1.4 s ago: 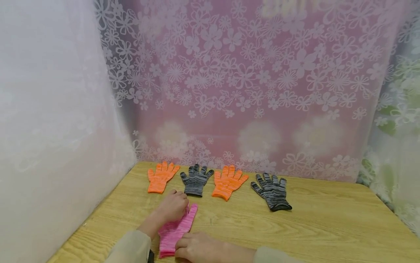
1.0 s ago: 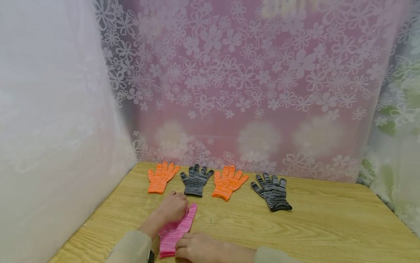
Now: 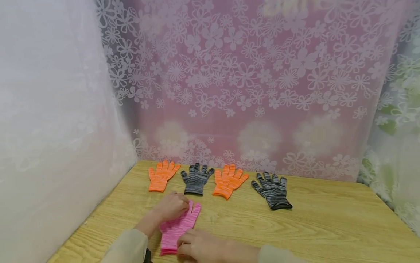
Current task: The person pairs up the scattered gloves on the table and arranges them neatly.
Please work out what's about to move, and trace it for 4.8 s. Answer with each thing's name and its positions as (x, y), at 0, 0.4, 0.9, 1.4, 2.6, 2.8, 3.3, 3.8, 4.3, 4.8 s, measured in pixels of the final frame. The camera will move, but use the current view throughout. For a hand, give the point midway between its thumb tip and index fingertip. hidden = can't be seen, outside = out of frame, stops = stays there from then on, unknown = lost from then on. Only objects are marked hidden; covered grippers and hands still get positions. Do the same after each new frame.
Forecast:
orange knit glove: (228, 182) (228, 182) (228, 182) (228, 182) (229, 180) (229, 180) (230, 183) (228, 185) (239, 188) (237, 204)
left hand: (192, 209) (192, 213) (192, 213) (188, 221) (189, 230) (189, 230) (186, 233) (185, 242) (184, 247) (185, 247)
right hand: (185, 257) (185, 256) (186, 256) (186, 258) (226, 193) (227, 192) (230, 200) (235, 197) (249, 186) (247, 203)

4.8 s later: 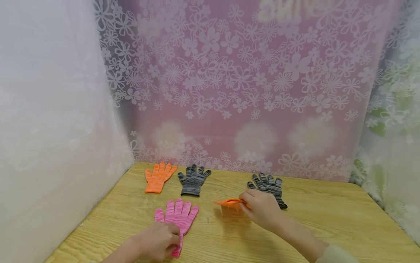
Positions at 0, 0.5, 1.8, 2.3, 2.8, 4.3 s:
orange knit glove: (233, 204) (228, 211) (231, 211) (232, 211) (234, 212) (230, 226)
orange knit glove: (158, 178) (158, 178) hidden hidden (153, 179) (188, 159)
right hand: (244, 202) (240, 209) (245, 207) (245, 208) (245, 211) (233, 260)

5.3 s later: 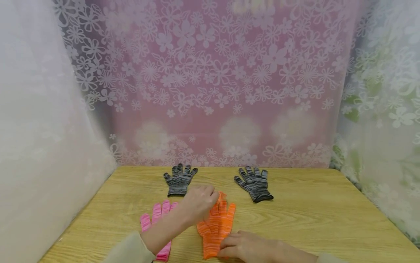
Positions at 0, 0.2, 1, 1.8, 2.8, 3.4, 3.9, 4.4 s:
orange knit glove: (217, 202) (217, 207) (215, 222) stops
left hand: (217, 198) (222, 217) (225, 246) (225, 256) (220, 255) (222, 257) (221, 255) (227, 261)
right hand: (226, 261) (227, 261) (230, 262) (235, 260) (229, 257) stops

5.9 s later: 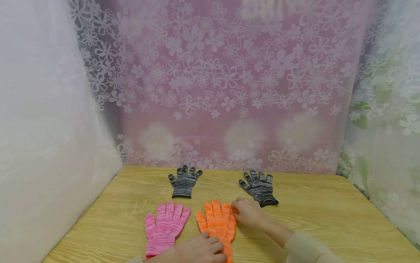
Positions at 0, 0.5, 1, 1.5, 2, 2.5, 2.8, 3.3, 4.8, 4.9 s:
right hand: (237, 210) (240, 210) (245, 210) (243, 209) (228, 206) (233, 203) (232, 204) (231, 203) (223, 203) (222, 202)

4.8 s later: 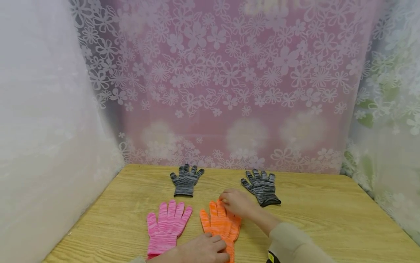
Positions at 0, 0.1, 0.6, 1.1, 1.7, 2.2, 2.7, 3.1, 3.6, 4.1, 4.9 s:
right hand: (225, 202) (224, 202) (222, 204) (225, 200) (226, 205) (228, 210) (216, 203) (216, 204) (216, 203) (218, 204) (211, 210)

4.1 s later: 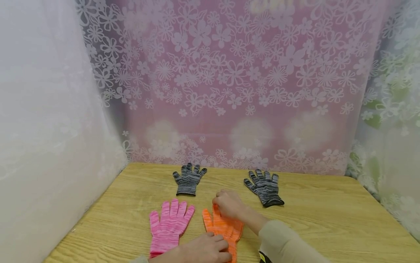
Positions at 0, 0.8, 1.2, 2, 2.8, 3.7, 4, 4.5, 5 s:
right hand: (220, 204) (214, 210) (208, 211) (210, 210) (212, 217) (228, 209) (234, 222) (239, 216) (239, 230)

